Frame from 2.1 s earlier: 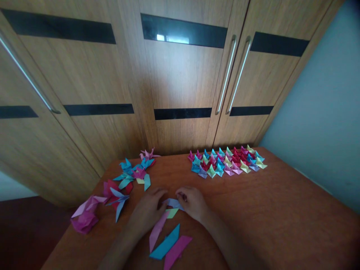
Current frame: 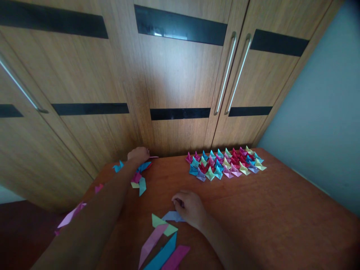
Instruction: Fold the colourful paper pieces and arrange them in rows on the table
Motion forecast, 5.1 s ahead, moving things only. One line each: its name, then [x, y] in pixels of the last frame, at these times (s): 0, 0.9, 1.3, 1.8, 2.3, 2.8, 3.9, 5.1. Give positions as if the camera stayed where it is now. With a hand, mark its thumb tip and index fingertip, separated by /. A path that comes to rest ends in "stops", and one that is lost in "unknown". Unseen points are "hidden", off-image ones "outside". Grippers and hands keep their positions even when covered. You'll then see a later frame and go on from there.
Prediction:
light pink origami crane: hidden [166, 170] [173, 196] [175, 198] [173, 204] [174, 205] [174, 200] [178, 204]
left hand: [150, 154]/[146, 154] [162, 172]/[164, 172] [172, 202]/[179, 194] [164, 203]/[167, 190] [171, 207]/[176, 204] [172, 205]/[173, 213] [169, 201]/[170, 211] [174, 205]/[175, 214]
right hand: [177, 202]/[172, 204] [181, 191]/[176, 192] [179, 193]/[179, 189] [182, 195]/[179, 191] [181, 198]/[179, 194] [180, 199]/[179, 194] [188, 186]/[188, 185] [182, 211]/[181, 208]

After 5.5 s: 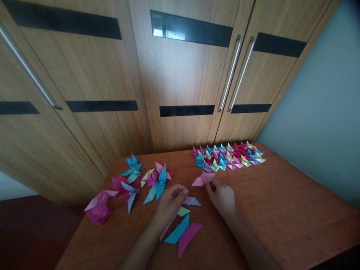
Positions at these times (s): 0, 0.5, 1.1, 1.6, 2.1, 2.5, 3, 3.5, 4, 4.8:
magenta origami crane: [152, 178] [152, 178] [152, 178] [152, 178] [152, 178] [152, 178] [152, 178] [153, 179] [175, 174] [198, 190]
left hand: [188, 191]/[189, 194] [188, 192]/[190, 195] [188, 193]/[190, 195] [189, 193]/[190, 196] [189, 193]/[190, 197] [189, 192]/[190, 197] [160, 178]/[162, 175] [148, 181]/[150, 179] [168, 183]/[171, 179] [185, 193]/[190, 185]
right hand: [208, 183]/[210, 188] [210, 177]/[212, 180] [212, 177]/[213, 179] [211, 177]/[213, 179] [212, 178]/[214, 180] [212, 180]/[215, 183] [200, 188]/[202, 196] [200, 189]/[204, 197] [196, 190]/[191, 191] [195, 194]/[193, 187]

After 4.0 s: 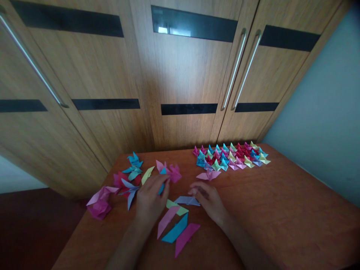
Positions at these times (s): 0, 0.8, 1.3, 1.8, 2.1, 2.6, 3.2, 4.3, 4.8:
magenta origami crane: [174, 173] [197, 190] [193, 187] [190, 195] [192, 198] [194, 192] [192, 187] [230, 168] [228, 172]
left hand: [167, 182]/[169, 178] [183, 193]/[188, 184] [187, 191]/[187, 192] [187, 199]/[191, 200] [189, 200]/[192, 202] [185, 197]/[185, 201] [183, 190]/[183, 196] [188, 191]/[188, 199] [188, 191]/[188, 200]
right hand: [195, 190]/[190, 190] [194, 194]/[192, 187] [198, 189]/[197, 182] [194, 196]/[192, 196] [198, 194]/[197, 199] [206, 187]/[206, 195] [209, 179]/[210, 187] [229, 176]/[230, 178] [230, 178]/[231, 178]

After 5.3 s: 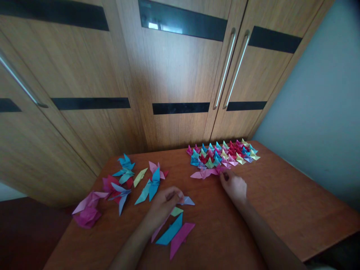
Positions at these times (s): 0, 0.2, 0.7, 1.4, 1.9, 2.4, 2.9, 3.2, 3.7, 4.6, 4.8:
lavender origami crane: [122, 195] [122, 195] [122, 195] [122, 195] [122, 195] [122, 195] [122, 195] [122, 195] [120, 195] [181, 190] [191, 190]
left hand: [181, 193]/[183, 201] [181, 193]/[183, 200] [182, 194]/[183, 201] [182, 194]/[184, 201] [183, 194]/[184, 202] [182, 193]/[183, 201] [132, 193]/[133, 189] [126, 207]/[120, 208] [130, 202]/[124, 207] [164, 197]/[174, 186] [175, 197]/[185, 187]
right hand: [222, 174]/[222, 174] [222, 173]/[222, 172] [221, 174]/[222, 173] [222, 175]/[222, 175] [222, 175]/[223, 174] [222, 175]/[223, 176] [187, 192]/[190, 197] [187, 193]/[190, 199] [188, 195]/[190, 200] [199, 184]/[192, 191] [196, 186]/[191, 187]

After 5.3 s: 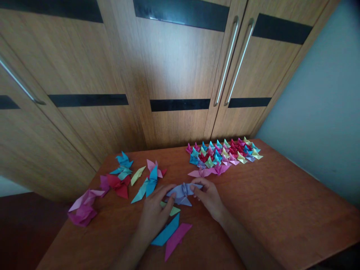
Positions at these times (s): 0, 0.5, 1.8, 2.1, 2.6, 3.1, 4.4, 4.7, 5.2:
lavender origami crane: [184, 191] [181, 197] [181, 196] [180, 194] [181, 192] [180, 198] [182, 203] stops
left hand: [174, 195]/[178, 187] [178, 198]/[181, 202] [171, 202]/[172, 206] [171, 200]/[171, 203] [176, 196]/[174, 204] [179, 200]/[182, 203] [180, 197]/[179, 198] [180, 202]/[179, 204] [178, 201]/[175, 203]
right hand: [191, 186]/[191, 188] [186, 195]/[186, 196] [199, 189]/[200, 195] [197, 189]/[197, 193] [199, 180]/[190, 188] [185, 201]/[184, 198] [187, 197]/[188, 200] [187, 202]/[189, 204] [190, 200]/[193, 199]

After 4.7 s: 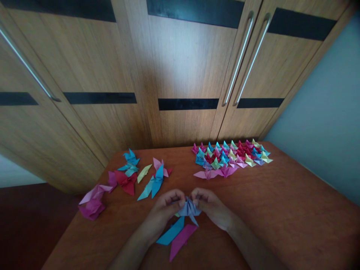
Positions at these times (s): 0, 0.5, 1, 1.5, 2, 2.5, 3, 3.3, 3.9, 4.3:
lavender origami crane: [189, 208] [190, 207] [188, 196] [191, 202] [191, 197] [195, 198] [187, 186] [189, 191] [236, 171] [245, 174]
left hand: [186, 202]/[185, 204] [185, 201]/[181, 203] [188, 202]/[184, 200] [187, 210]/[184, 207] [183, 200]/[184, 202] [184, 201]/[187, 205] [181, 192]/[183, 187] [183, 194]/[185, 189] [182, 192]/[184, 192] [183, 195]/[185, 194]
right hand: [193, 203]/[195, 205] [197, 201]/[200, 200] [194, 201]/[196, 197] [199, 206]/[199, 198] [201, 189]/[199, 192] [204, 185]/[203, 188] [203, 186]/[203, 185] [195, 193]/[198, 200] [242, 178]/[243, 180] [249, 178]/[251, 177]

